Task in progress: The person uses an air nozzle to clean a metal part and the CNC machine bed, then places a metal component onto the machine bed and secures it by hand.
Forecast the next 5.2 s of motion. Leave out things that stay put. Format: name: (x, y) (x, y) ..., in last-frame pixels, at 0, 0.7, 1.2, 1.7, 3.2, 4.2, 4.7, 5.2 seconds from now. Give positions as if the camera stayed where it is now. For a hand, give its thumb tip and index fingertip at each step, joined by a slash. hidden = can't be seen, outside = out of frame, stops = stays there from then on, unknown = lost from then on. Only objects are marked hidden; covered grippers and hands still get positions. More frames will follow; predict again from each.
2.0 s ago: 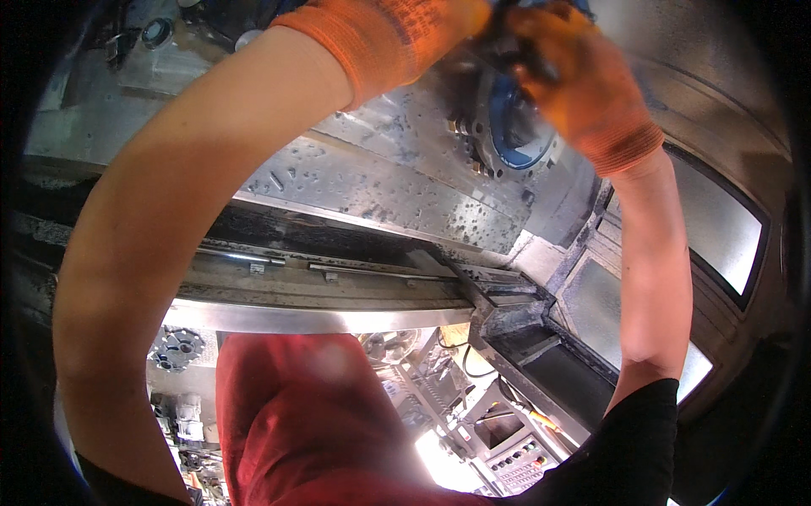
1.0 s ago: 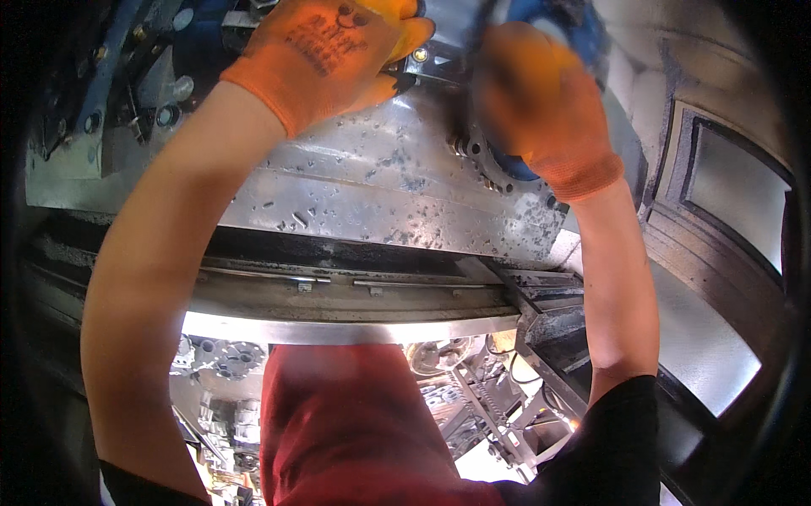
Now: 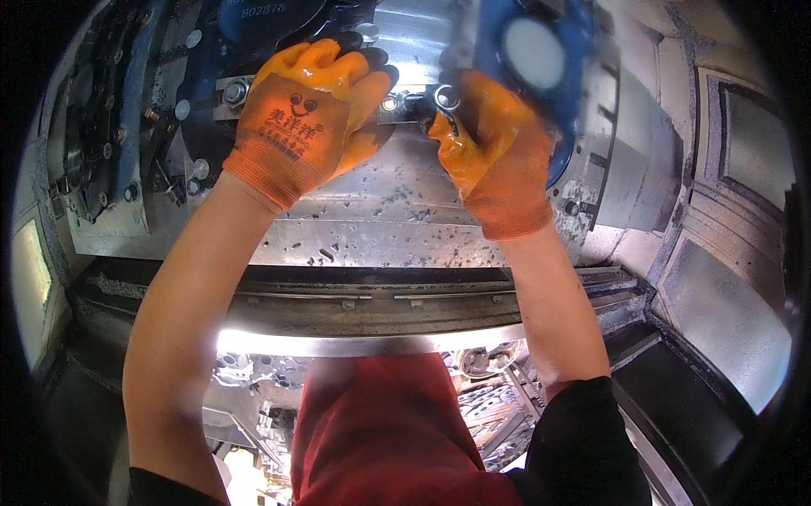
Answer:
metal hex key: (450, 121) (386, 285) (427, 154) (369, 296) (364, 357) (360, 359) (393, 346) (589, 91)
left hand: (366, 132)/(369, 86) (356, 135)/(375, 82) (357, 143)/(358, 85) (361, 141)/(349, 88) (418, 120)/(460, 86) (387, 105)/(391, 85) (357, 109)/(367, 72) (286, 105)/(277, 84)
right hand: (429, 128)/(448, 96) (368, 251)/(367, 222) (368, 224)/(381, 197) (345, 262)/(349, 227) (348, 359)/(351, 346) (346, 361)/(346, 347) (379, 349)/(383, 319) (568, 88)/(580, 62)

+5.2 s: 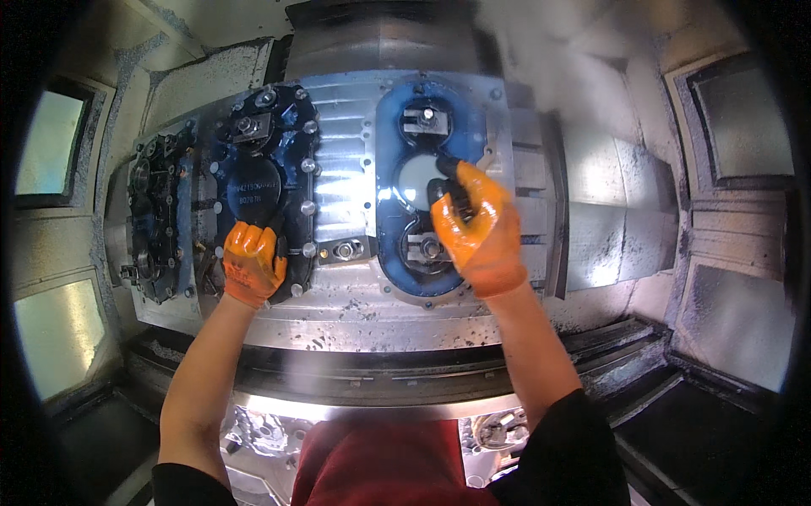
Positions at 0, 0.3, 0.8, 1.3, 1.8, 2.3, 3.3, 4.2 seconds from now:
metal hex key: (459, 202) (408, 261) hidden hidden hidden hidden (195, 457) hidden
dark strap clamp with bolts: (203, 272) (203, 272) (203, 272) (203, 272) (203, 272) (225, 252) (183, 481) outside
left hand: (279, 249)/(272, 237) (286, 254)/(278, 235) (319, 231)/(302, 204) (337, 476)/(332, 468) (330, 499)/(330, 499) (326, 505)/(328, 502) (202, 488)/(182, 448) outside
right hand: (436, 210)/(449, 180) (393, 267)/(402, 238) (405, 400)/(387, 366) (379, 466)/(376, 443) (305, 408)/(311, 375) (236, 248)/(228, 226) (211, 476)/(194, 465) (561, 460)/(571, 451)

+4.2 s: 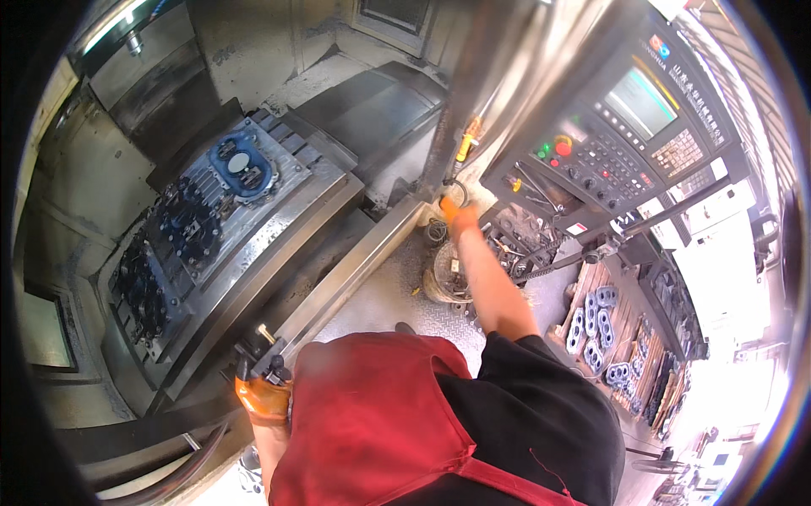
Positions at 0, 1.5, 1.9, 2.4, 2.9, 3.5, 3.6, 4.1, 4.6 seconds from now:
dark strap clamp with bolts: (265, 358) (210, 321) (229, 335) (284, 398) hidden hidden hidden hidden hidden
orange air gun with long nozzle: (468, 140) (370, 281) (323, 237) (287, 120) (274, 111) (267, 109) (265, 110) (263, 120) (270, 121)
left hand: (265, 358)/(263, 343) (223, 331)/(217, 321) (238, 341)/(229, 331) (293, 399)/(283, 393) (341, 407)/(339, 404) (345, 404)/(343, 399) (348, 405)/(345, 401) (364, 421)/(361, 416) (335, 424)/(331, 418)
right hand: (439, 196)/(463, 199) (392, 287)/(394, 284) (337, 243)/(333, 245) (310, 142)/(307, 136) (298, 120)/(292, 116) (291, 112)/(282, 116) (288, 116)/(282, 113) (284, 126)/(280, 123) (270, 140)/(282, 137)

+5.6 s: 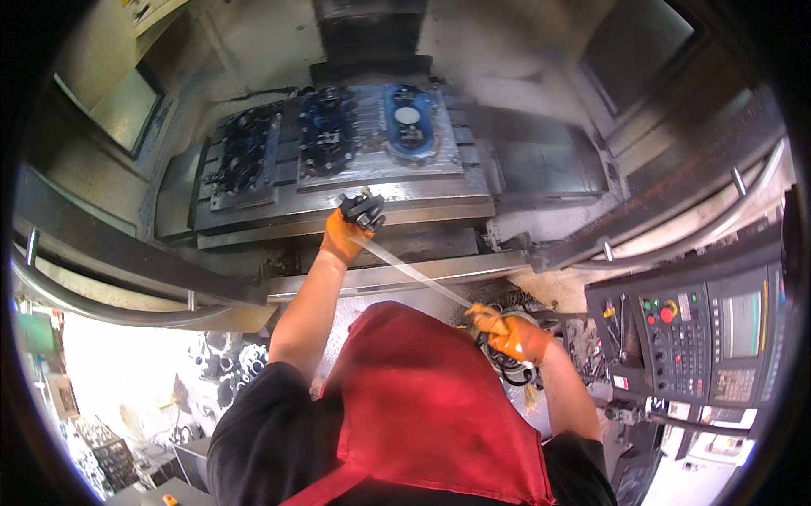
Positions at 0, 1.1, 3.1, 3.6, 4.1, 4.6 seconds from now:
dark strap clamp with bolts: (362, 210) (469, 217) (412, 85) stops
orange air gun with long nozzle: (483, 315) (610, 246) hidden hidden hidden hidden
left hand: (346, 199)/(364, 192) (453, 219)/(459, 204) (415, 85)/(413, 75) (418, 88)/(417, 85) (401, 83)/(405, 87) (396, 81)/(401, 83)
right hand: (486, 334)/(475, 319) (479, 245)/(494, 216) (418, 82)/(423, 81) (426, 79)/(422, 76) (420, 73)/(422, 72) (423, 73)/(421, 72)

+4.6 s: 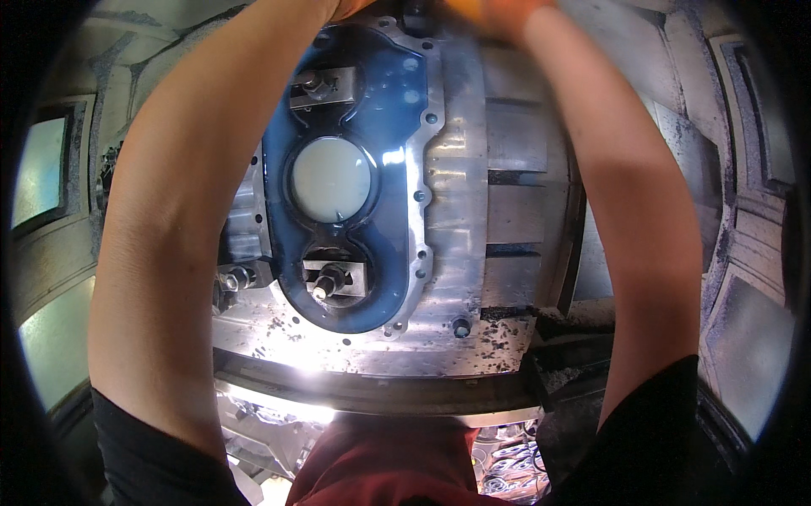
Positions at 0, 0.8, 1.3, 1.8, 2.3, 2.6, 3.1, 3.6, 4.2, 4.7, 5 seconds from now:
dark strap clamp with bolts: (412, 15) (393, 12) (401, 16) (394, 29) stops
left hand: outside (359, 3)/(378, 2) (400, 26)/outside (394, 27)/(401, 5) (388, 28)/outside (391, 29)/outside (389, 32)/(389, 12) (391, 33)/(387, 15) (383, 32)/(396, 8) (383, 32)/(382, 20) (384, 31)/(385, 16)

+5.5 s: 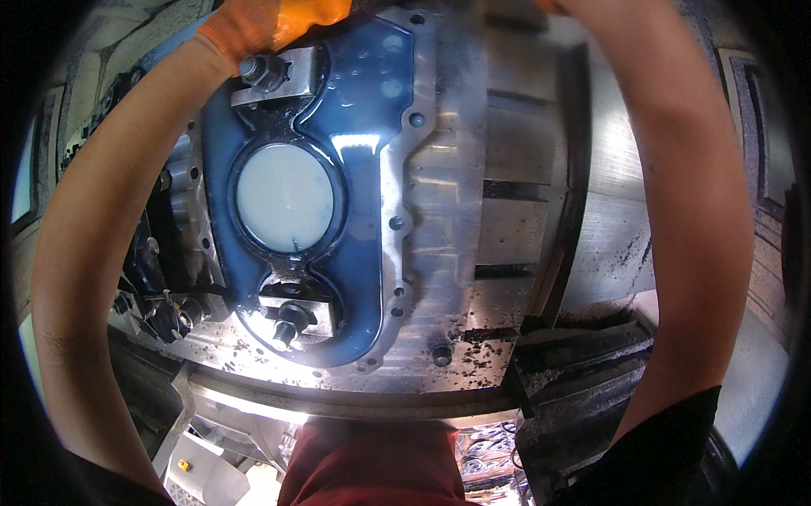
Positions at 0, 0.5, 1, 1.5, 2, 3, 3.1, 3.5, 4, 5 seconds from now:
dark strap clamp with bolts: (373, 5) (375, 2) outside outside outside outside outside outside (406, 1) (403, 3)
left hand: (354, 2)/outside (352, 1)/outside (359, 5)/outside (366, 2)/outside (371, 9)/outside outside outside (376, 3)/outside stops

